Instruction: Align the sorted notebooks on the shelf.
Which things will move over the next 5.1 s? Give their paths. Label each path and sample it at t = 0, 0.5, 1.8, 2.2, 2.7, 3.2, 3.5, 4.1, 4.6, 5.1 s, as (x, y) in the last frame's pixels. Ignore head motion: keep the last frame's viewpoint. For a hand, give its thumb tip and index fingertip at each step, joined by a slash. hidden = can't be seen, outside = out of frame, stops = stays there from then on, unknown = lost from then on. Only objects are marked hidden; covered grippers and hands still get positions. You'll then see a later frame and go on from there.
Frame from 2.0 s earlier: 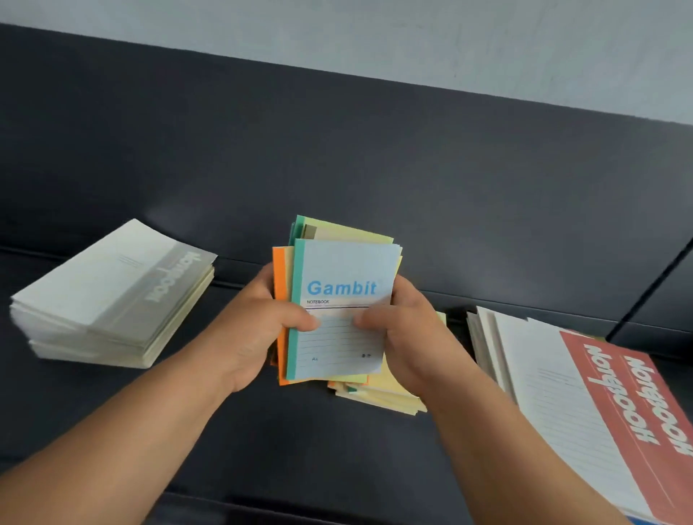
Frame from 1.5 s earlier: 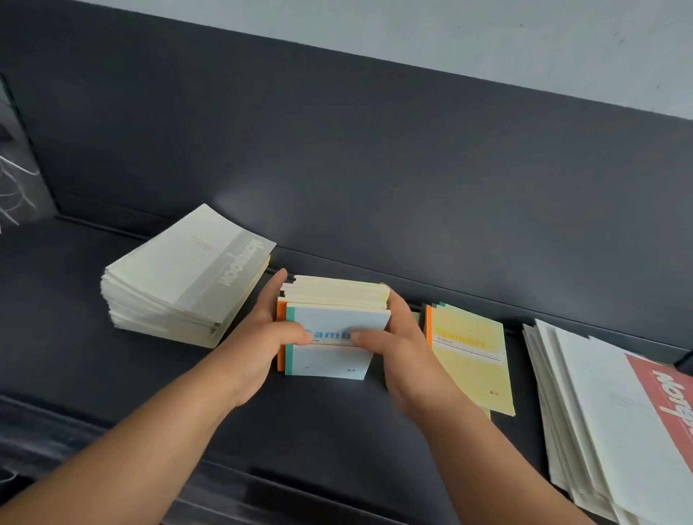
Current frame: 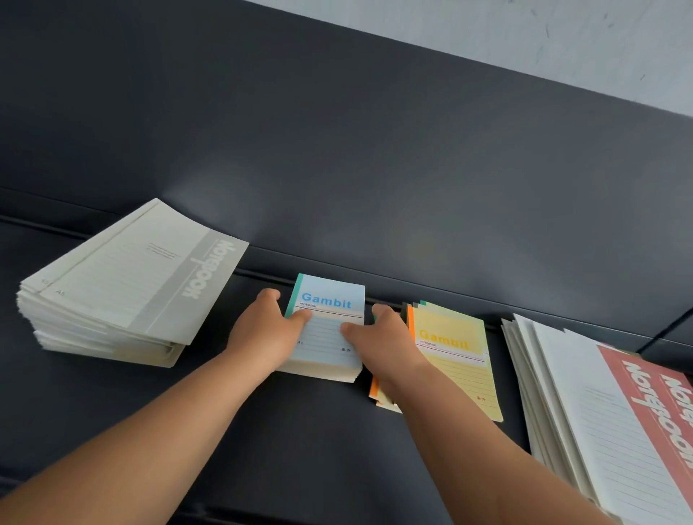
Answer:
small notebook stack with blue Gambit cover: (324, 325) (336, 346) stops
small notebook stack with yellow Gambit cover: (449, 356) (449, 356) (466, 381) (465, 386) (505, 386) (495, 377) (488, 371) (404, 305) (342, 298) (338, 309)
left hand: (309, 304)/(277, 285) (419, 314)/(388, 267) (435, 384)/(406, 321) (443, 380)/(429, 332) (481, 382)/(462, 291) (475, 373)/(468, 301) (466, 367)/(468, 302) (383, 277)/(339, 244) (320, 267)/(291, 255) (315, 281)/(322, 305)
right hand: (346, 324)/(357, 316) (449, 321)/(460, 293) (481, 370)/(481, 361) (487, 379)/(477, 341) (520, 384)/(545, 310) (511, 388)/(512, 327) (506, 380)/(505, 331) (436, 299)/(431, 294) (370, 284)/(374, 296) (363, 290)/(352, 316)

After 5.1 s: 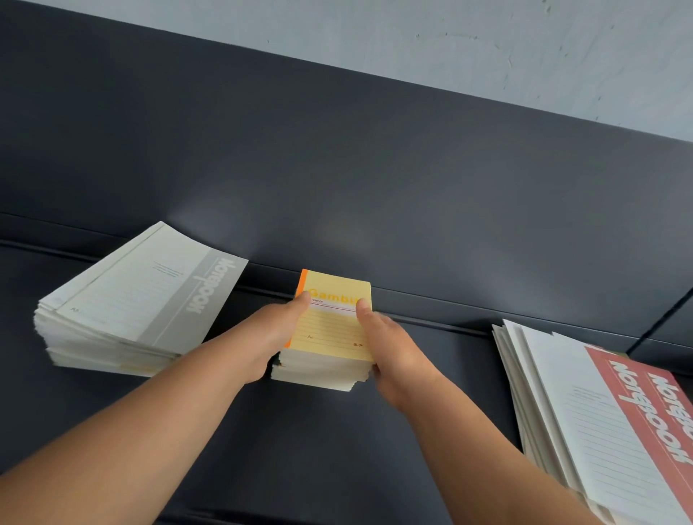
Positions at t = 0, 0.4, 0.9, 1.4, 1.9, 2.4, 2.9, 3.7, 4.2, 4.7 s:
small notebook stack with blue Gambit cover: (314, 377) (322, 376) (327, 377) (329, 375) (329, 375) (288, 363) stops
small notebook stack with yellow Gambit cover: (331, 319) (331, 319) (333, 318) (336, 316) (335, 315) (311, 310) stops
large red and white notebook stack: (612, 422) (612, 422) (612, 422) (612, 422) (612, 422) (612, 422) (612, 422) (597, 428) (602, 428) (604, 431)
left hand: (309, 292)/(316, 316) (321, 283)/(326, 311) (313, 378)/(292, 309) (311, 361)/(314, 321) (316, 371)/(307, 317) (444, 374)/(419, 292) (611, 412)/(562, 346) (591, 412)/(545, 371) (592, 421)/(542, 381) (614, 425)/(541, 390)
right hand: (353, 299)/(345, 325) (353, 297)/(335, 315) (338, 382)/(362, 334) (345, 370)/(355, 348) (344, 371)/(350, 352) (447, 379)/(457, 334) (652, 428)/(651, 386) (646, 420)/(640, 396) (653, 427)/(652, 393) (646, 427)/(650, 398)

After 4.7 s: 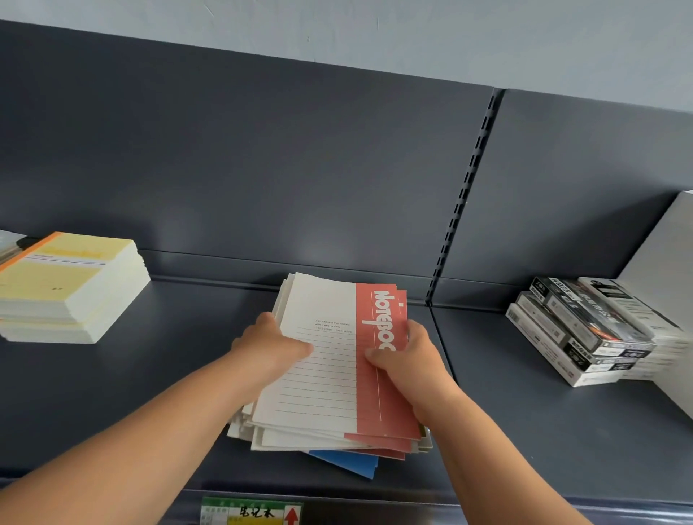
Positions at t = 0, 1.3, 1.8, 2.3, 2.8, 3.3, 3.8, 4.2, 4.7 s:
large red and white notebook stack: (340, 359) (320, 265) (315, 293) (300, 284) (293, 281) (299, 270) (298, 275) (296, 274) (304, 277)
left hand: (315, 348)/(285, 328) (261, 301)/(267, 250) (263, 298)/(254, 241) (259, 275)/(247, 192) (267, 192)/(215, 130) (236, 150)/(246, 154) (236, 151)/(257, 150) (251, 144)/(257, 158) (246, 223)/(261, 183)
right hand: (359, 348)/(387, 325) (363, 288)/(383, 255) (355, 295)/(377, 262) (343, 270)/(379, 212) (363, 186)/(418, 160) (381, 172)/(376, 181) (384, 174)/(365, 167) (367, 168)/(386, 173) (368, 245)/(370, 208)

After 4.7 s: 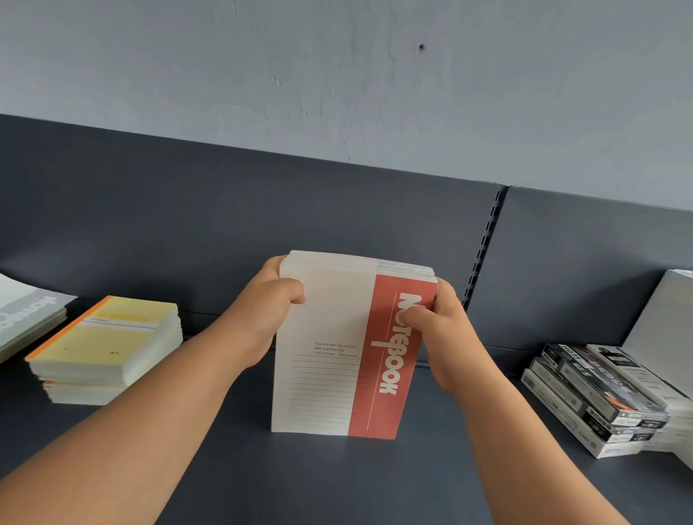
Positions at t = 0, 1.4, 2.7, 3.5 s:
large red and white notebook stack: (346, 346) (299, 395) (296, 403) (283, 403)
left hand: (299, 298)/(311, 263) (261, 327)/(268, 319) (271, 332)/(255, 317) (248, 481)/(253, 406)
right hand: (402, 318)/(402, 285) (343, 336)/(344, 335) (328, 347)/(341, 343) (303, 493)/(333, 401)

